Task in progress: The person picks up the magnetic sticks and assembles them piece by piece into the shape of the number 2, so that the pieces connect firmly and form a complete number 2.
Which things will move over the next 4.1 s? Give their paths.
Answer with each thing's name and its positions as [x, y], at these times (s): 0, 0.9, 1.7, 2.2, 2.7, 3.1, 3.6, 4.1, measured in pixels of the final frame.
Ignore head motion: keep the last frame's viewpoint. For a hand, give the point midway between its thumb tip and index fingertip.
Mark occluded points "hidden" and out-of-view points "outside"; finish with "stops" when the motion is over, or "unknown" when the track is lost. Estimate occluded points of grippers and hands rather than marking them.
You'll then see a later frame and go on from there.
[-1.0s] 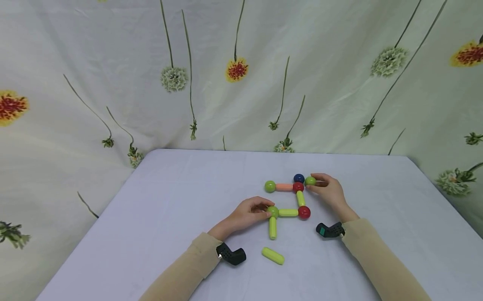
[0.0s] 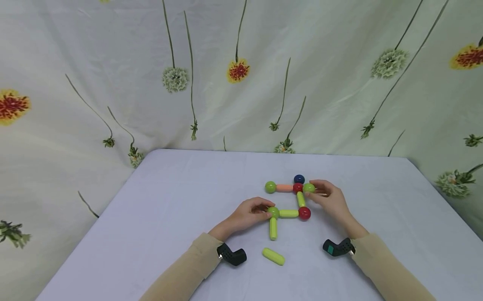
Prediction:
green magnetic ball: [309, 190] [294, 210] [284, 230] [282, 236] [279, 240] [278, 243] stops
right hand: [298, 187] [284, 209] [274, 229] [272, 234] [269, 238] [267, 241] stops

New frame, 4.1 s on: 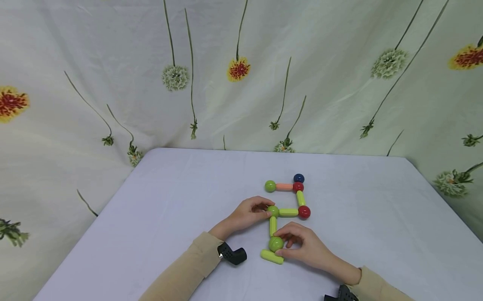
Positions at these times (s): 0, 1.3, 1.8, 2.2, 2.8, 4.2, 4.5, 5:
lime green magnetic stick: [272, 257] [272, 257] [272, 257] [272, 257] [273, 258] [278, 261] [284, 260] [292, 255]
left hand: [263, 208] [264, 208] [263, 208] [258, 205] [258, 223] [265, 240] stops
right hand: [266, 242] [267, 241] [269, 248] [270, 255] [269, 259] [272, 261] [277, 260] [285, 254]

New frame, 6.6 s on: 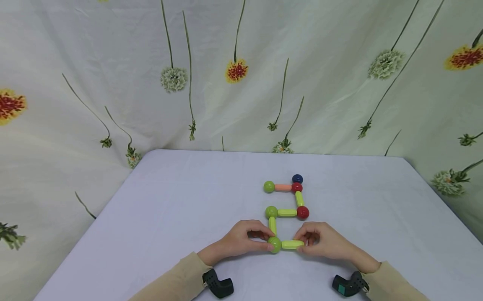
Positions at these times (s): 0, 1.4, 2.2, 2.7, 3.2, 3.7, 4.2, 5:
right hand: [285, 244] [287, 234] [296, 192] [294, 179] [291, 174] [288, 175] [287, 176] [293, 177]

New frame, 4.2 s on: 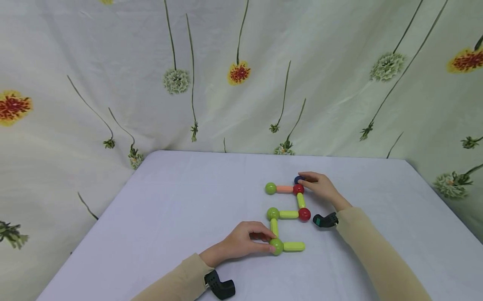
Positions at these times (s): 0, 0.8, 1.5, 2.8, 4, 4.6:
blue magnetic ball: [299, 181] [306, 181] [307, 199] [309, 232] [315, 242] [314, 245]
right hand: [289, 178] [295, 178] [296, 197] [296, 230] [302, 241] [301, 244]

